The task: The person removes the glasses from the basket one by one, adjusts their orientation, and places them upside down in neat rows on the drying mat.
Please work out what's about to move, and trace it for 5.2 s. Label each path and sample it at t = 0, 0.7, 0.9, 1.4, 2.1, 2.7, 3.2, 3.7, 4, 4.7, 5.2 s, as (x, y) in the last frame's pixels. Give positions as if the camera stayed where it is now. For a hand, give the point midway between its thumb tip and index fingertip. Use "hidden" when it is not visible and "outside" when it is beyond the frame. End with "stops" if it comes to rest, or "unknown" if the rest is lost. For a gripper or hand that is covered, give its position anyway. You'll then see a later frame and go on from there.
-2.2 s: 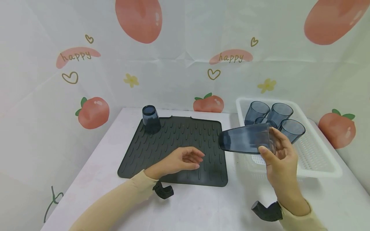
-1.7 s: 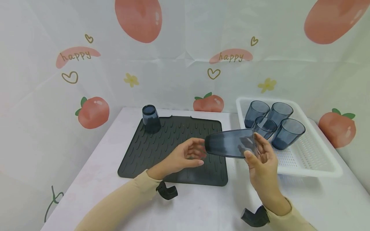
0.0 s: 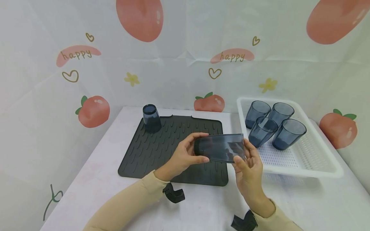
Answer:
blue translucent drinking glass: (220, 148) (217, 147) (217, 147) (214, 146) (208, 141) (203, 139) (198, 137) (194, 137) (192, 136) (187, 132) (182, 124)
left hand: (207, 148) (205, 147) (204, 147) (201, 146) (195, 142) (189, 139) (185, 135) (182, 132) (182, 132) (178, 124) (176, 115)
right hand: (238, 146) (234, 144) (233, 146) (232, 149) (226, 163) (222, 170) stops

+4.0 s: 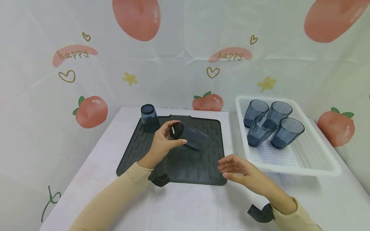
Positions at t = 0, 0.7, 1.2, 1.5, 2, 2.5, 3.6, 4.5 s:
blue translucent drinking glass: (190, 136) (186, 132) (181, 123) (178, 119) (177, 115) (177, 116) (176, 118) (176, 119)
left hand: (180, 131) (176, 124) (174, 115) (173, 110) (174, 107) (174, 107) (174, 110) (174, 110)

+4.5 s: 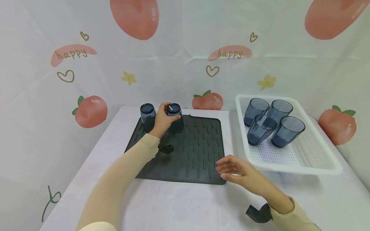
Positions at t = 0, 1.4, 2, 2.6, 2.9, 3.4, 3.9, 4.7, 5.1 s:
left hand: (173, 109) (173, 107) (171, 105) (184, 124) (190, 138) (193, 152) stops
right hand: (219, 171) (219, 172) (218, 171) (218, 171) (219, 171) (219, 170) (232, 152) (287, 104) (294, 102)

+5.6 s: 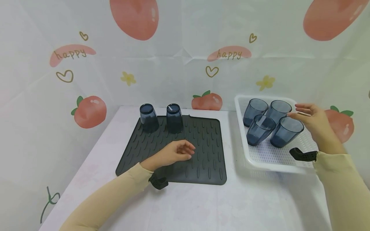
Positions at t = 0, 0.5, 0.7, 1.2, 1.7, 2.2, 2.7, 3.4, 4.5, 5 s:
blue translucent drinking glass: (286, 132) (286, 132) (286, 132) (286, 132) (286, 132) (286, 132) (289, 133) (301, 124) (300, 110) (276, 114)
right hand: (290, 109) (289, 114) (290, 117) (289, 123) (288, 125) (289, 126) (293, 124) (309, 114) (316, 105) (293, 111)

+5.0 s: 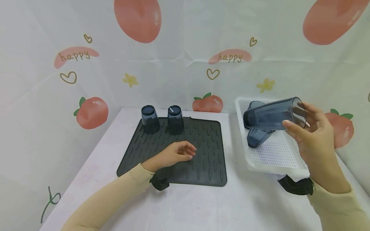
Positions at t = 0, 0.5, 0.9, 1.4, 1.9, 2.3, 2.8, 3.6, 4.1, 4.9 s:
blue translucent drinking glass: (275, 115) (253, 121) (237, 129) (226, 137) (218, 141) (216, 142) (214, 142) (212, 142) (208, 141) (201, 138)
right hand: (293, 113) (270, 120) (254, 128) (241, 137) (234, 141) (232, 141) (231, 141) (228, 143) (239, 140) (236, 151)

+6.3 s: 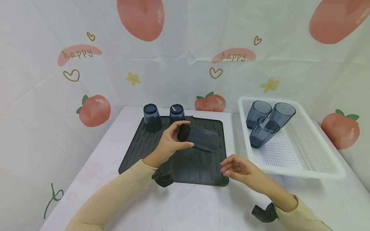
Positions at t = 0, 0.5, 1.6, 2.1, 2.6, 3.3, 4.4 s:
blue translucent drinking glass: (199, 137) (196, 139) (197, 126) (200, 119) (204, 119) stops
left hand: (189, 134) (189, 132) (196, 117) (199, 111) (203, 110) stops

